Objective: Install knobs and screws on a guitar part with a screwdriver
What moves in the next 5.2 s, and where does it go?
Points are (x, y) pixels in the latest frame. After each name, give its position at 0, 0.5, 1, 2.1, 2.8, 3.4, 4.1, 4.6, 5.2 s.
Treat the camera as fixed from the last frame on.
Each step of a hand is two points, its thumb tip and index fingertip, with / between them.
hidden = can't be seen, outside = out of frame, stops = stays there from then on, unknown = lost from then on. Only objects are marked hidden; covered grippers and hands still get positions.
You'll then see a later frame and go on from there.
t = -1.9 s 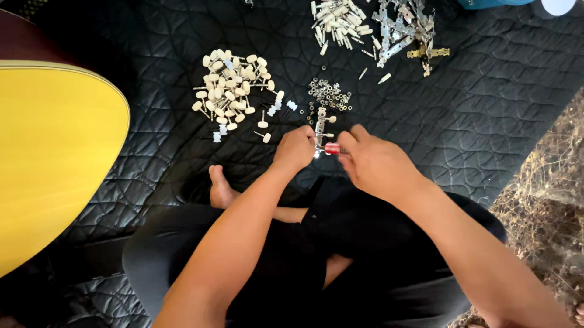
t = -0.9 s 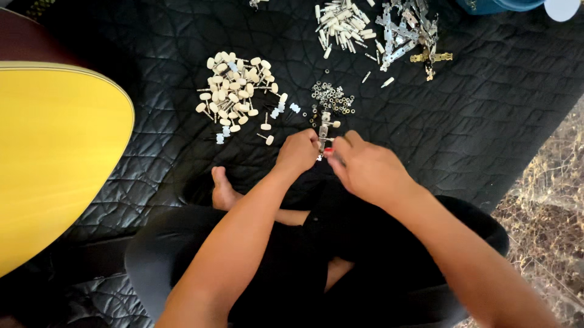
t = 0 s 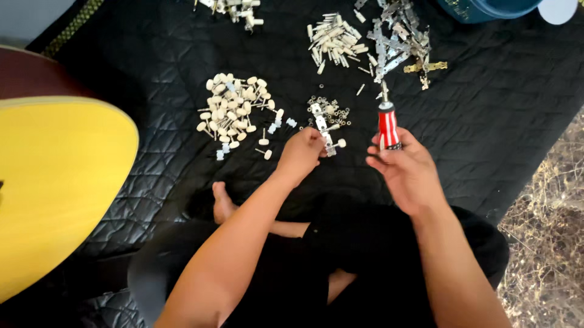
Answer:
red, white and black flag-pattern screwdriver: (388, 123) (382, 137) (385, 133) (347, 146) (350, 145) (341, 152) (342, 143) (342, 148) (339, 142)
metal guitar tuner strip with cream knobs: (323, 129) (331, 125) (346, 144) (310, 108) (312, 111) (311, 114) (303, 113) (304, 114) (295, 111)
left hand: (321, 141)/(322, 141) (340, 136)/(341, 138) (347, 155)/(354, 127) (317, 114)/(312, 97) (314, 120)/(313, 104) (312, 121)/(312, 107) (306, 119)/(306, 107) (306, 119)/(307, 108) (296, 116)/(295, 107)
right hand: (380, 155)/(383, 132) (354, 146)/(365, 138) (360, 151)/(370, 138) (347, 162)/(350, 140) (352, 160)/(354, 139) (335, 168)/(351, 146) (358, 149)/(352, 140) (368, 144)/(349, 139) (341, 162)/(357, 145)

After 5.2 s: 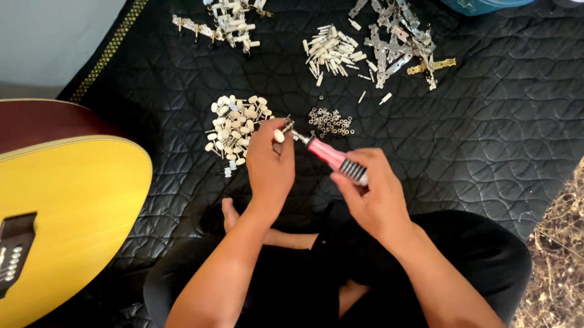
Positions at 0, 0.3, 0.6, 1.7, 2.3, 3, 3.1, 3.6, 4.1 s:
red, white and black flag-pattern screwdriver: (330, 156) (327, 160) (324, 157) (329, 159) (326, 158) (332, 157) (339, 153) (329, 167) (326, 168)
left hand: (288, 133)/(285, 124) (285, 131)/(285, 124) (287, 130)/(287, 123) (291, 133)/(289, 127) (288, 133)/(288, 127) (290, 129)/(289, 121) (285, 128)/(280, 120) (273, 121)/(271, 111) (275, 120)/(273, 108)
right hand: (334, 175)/(348, 158) (331, 179)/(347, 157) (333, 172)/(345, 150) (353, 153)/(332, 153) (331, 176)/(343, 159) (356, 154)/(339, 146) (367, 155)/(351, 143) (331, 187)/(330, 160) (329, 186)/(327, 159)

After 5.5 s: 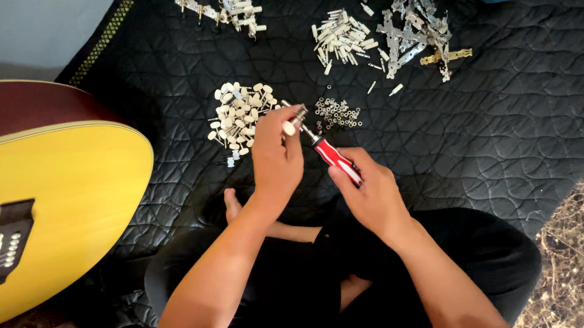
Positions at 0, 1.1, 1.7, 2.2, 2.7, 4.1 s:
red, white and black flag-pattern screwdriver: (333, 157) (333, 163) (335, 161) (335, 161) (340, 145) (355, 73)
metal guitar tuner strip with cream knobs: (297, 119) (276, 112) (292, 120) (293, 122) (311, 133) hidden
left hand: (291, 121)/(298, 106) (266, 108)/(259, 101) (289, 122)/(290, 107) (292, 124)/(291, 110) (301, 127)/(298, 115) (191, 88)/(192, 77)
right hand: (330, 169)/(334, 153) (333, 179)/(333, 158) (347, 164)/(336, 149) (331, 174)/(334, 150) (331, 157)/(348, 139) (344, 78)/(359, 63)

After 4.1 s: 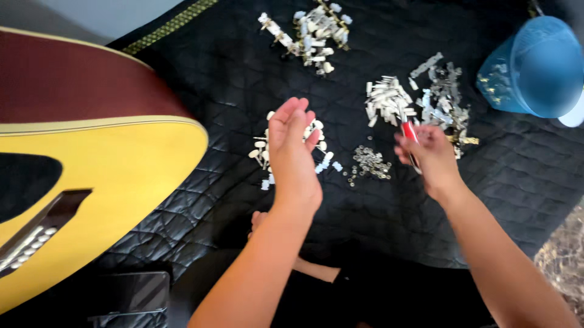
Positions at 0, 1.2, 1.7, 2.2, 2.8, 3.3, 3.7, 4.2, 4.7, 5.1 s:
red, white and black flag-pattern screwdriver: (410, 137) hidden (439, 185) stops
bare silver tuner mounting plate: hidden hidden (425, 120) (371, 179) (277, 220) (320, 251) outside outside outside outside
cream tuning knob with metal shaft: hidden hidden hidden hidden hidden (387, 209) outside outside outside outside
left hand: (299, 115)/(295, 102) (337, 132)/(339, 124) (333, 131)/(336, 124) (376, 185)/(382, 176) (273, 213)/(287, 211) (321, 246)/(331, 238) outside outside outside outside
right hand: (401, 138)/(412, 128) (423, 158)/(426, 138) (423, 131)/(425, 129) (385, 210)/(387, 204) (298, 179)/(299, 171) (396, 214)/(387, 199) outside outside outside outside

